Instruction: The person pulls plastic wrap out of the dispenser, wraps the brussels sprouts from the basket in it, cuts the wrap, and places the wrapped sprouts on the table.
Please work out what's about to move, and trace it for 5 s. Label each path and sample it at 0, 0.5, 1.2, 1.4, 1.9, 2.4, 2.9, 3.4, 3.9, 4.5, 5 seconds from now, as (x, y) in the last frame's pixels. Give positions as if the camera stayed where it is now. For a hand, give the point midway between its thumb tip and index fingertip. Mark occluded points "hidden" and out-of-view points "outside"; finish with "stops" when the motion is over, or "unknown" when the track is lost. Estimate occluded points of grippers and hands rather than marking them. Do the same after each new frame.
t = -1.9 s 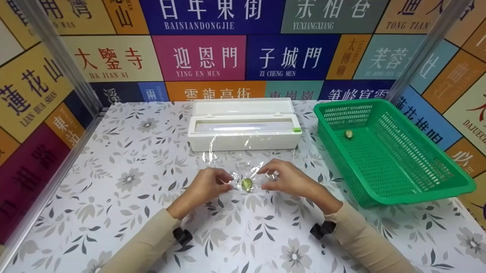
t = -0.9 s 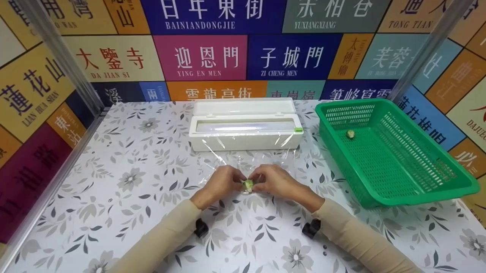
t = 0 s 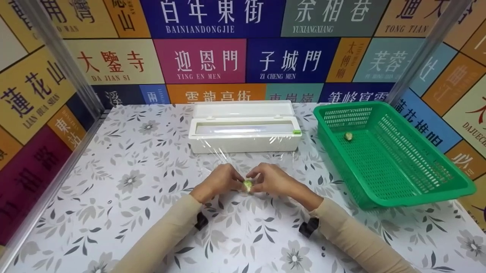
green brussels sprout: (248, 185) (248, 182) (247, 179) (246, 177) (248, 172) (247, 170) (245, 167) (247, 158) (246, 153) stops
clear plastic wrap sheet: (248, 162) (248, 162) (246, 155) (245, 155) (249, 156) stops
left hand: (250, 183) (248, 178) (253, 175) (253, 173) (251, 170) (248, 165) (247, 161) (249, 156) (248, 152) stops
right hand: (253, 182) (253, 182) (252, 175) (251, 172) (256, 163) (254, 166) (253, 163) (254, 155) (253, 151) stops

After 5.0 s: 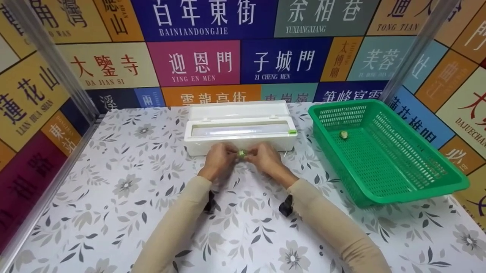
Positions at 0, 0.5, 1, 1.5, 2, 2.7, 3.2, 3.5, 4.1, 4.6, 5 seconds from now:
clear plastic wrap sheet: (242, 155) (231, 163) stops
left hand: (243, 151) (238, 148) (239, 130) (263, 120) (282, 119) (296, 122) (295, 126) (293, 127) stops
right hand: (251, 152) (269, 140) (291, 122) (293, 127) stops

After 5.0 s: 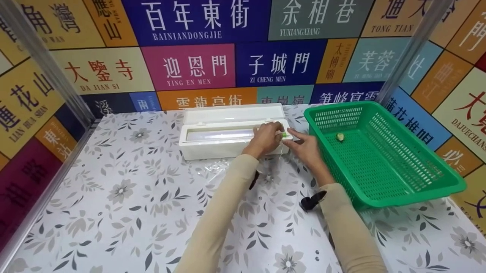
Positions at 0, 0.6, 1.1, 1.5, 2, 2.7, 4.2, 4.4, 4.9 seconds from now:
small green slide cutter: (284, 135) (282, 136) (277, 136) (277, 136) (267, 136) (249, 136) (240, 137) stops
left hand: (287, 131) (290, 131) (283, 132) (281, 132) (272, 133) (253, 134) (243, 134) stops

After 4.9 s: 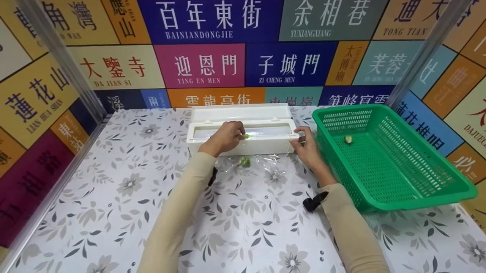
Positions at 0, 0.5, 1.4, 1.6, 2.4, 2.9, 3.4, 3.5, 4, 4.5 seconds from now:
clear plastic wrap sheet: (251, 163) (251, 163) (251, 163) (251, 163) (251, 163) (233, 157) (231, 153) (232, 153) stops
small green slide cutter: (245, 136) (218, 137) (191, 139) stops
left hand: (248, 133) (223, 134) (194, 135) (194, 136) (193, 145) (206, 147) (207, 146) (208, 145) (209, 140) (209, 145)

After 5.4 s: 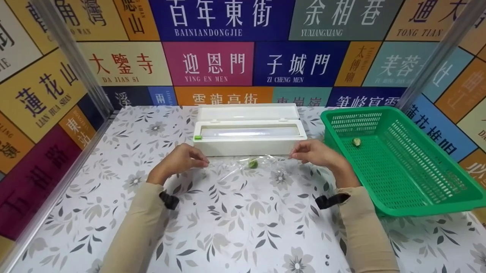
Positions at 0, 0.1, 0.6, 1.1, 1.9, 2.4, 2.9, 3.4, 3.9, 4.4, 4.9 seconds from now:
left hand: (212, 162) (212, 164) (211, 174) (211, 169) (209, 157) (236, 146) (251, 145) (254, 158) (254, 158) (255, 157) (257, 153)
right hand: (297, 153) (297, 156) (297, 165) (295, 156) (299, 147) (280, 146) (267, 148) (262, 156) (261, 160) stops

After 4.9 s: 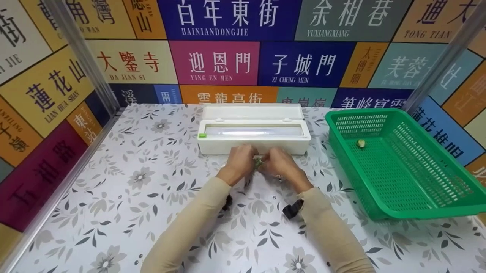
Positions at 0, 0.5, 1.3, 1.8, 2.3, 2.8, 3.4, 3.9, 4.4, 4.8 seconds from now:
clear plastic wrap sheet: (258, 165) (257, 161) (251, 162) (257, 166) (253, 158) (253, 159) (251, 154) (248, 153) (249, 157) (251, 160)
left hand: (260, 153) (258, 154) (258, 154) (255, 153) (257, 155) (259, 163) (258, 158) stops
right hand: (266, 162) (266, 157) (261, 161) (264, 158) (261, 160) (263, 158) (262, 153) (259, 152) (259, 158) (260, 160)

